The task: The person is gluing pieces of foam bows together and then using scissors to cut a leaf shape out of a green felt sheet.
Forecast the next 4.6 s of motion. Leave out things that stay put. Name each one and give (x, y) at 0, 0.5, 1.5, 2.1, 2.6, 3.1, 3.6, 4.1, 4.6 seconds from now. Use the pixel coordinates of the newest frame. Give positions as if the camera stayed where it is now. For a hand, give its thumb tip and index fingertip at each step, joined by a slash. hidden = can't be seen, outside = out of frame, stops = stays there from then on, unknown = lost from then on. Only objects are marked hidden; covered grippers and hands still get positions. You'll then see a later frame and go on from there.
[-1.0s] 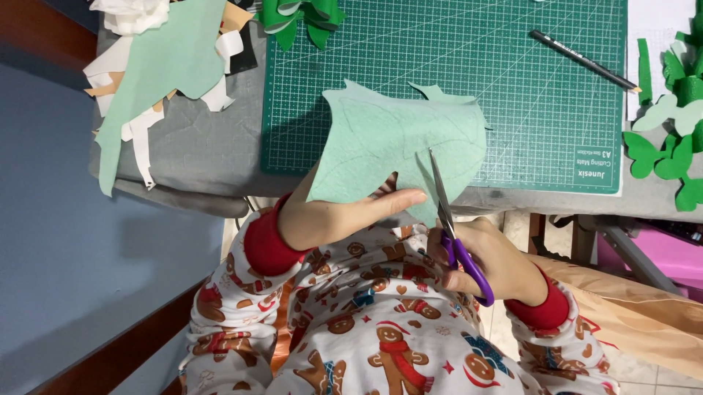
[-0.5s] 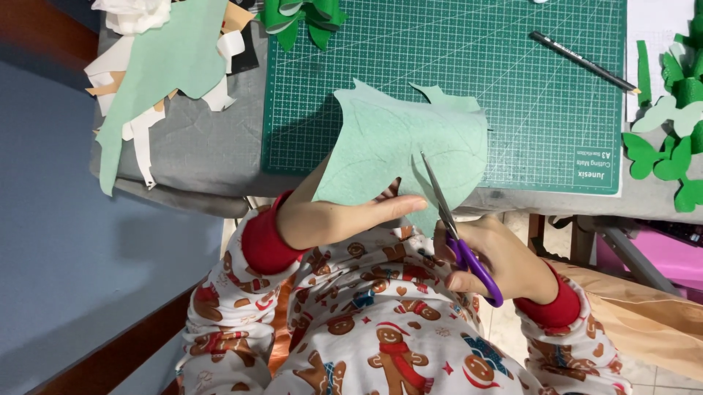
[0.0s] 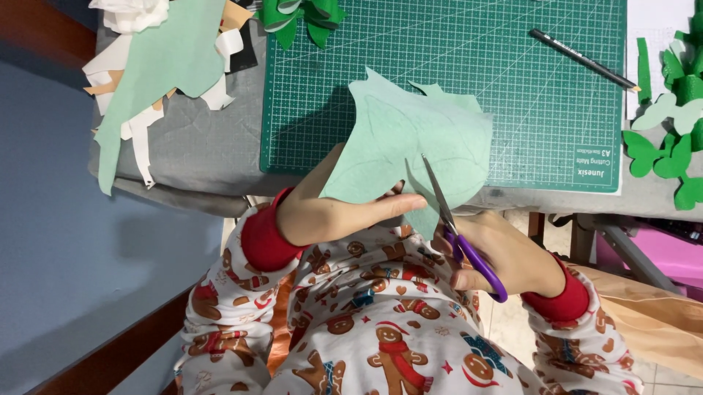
pale green felt sheet with traced leaves: (409, 146) (415, 152) (409, 156) (378, 148) (373, 173) (392, 136) (380, 129) (391, 152) (394, 167)
purple-handled scissors: (451, 227) (453, 229) (450, 229) (510, 185) (561, 148) (451, 193) (500, 213) (445, 210) (443, 205)
left hand: (417, 206)/(414, 148) (419, 211)/(424, 167) (427, 220)/(409, 188) (435, 190)/(381, 155) (406, 225)/(403, 209) (414, 195)/(415, 191) (404, 174)/(389, 142) (420, 200)/(401, 171) (422, 209)/(407, 181)
right hand: (448, 289)/(456, 260) (452, 298)/(460, 258) (453, 295)/(474, 258) (450, 222)/(458, 207) (490, 171)/(496, 167) (421, 192)/(444, 179) (453, 241)/(455, 225) (415, 262)/(411, 231) (409, 251)/(411, 222)

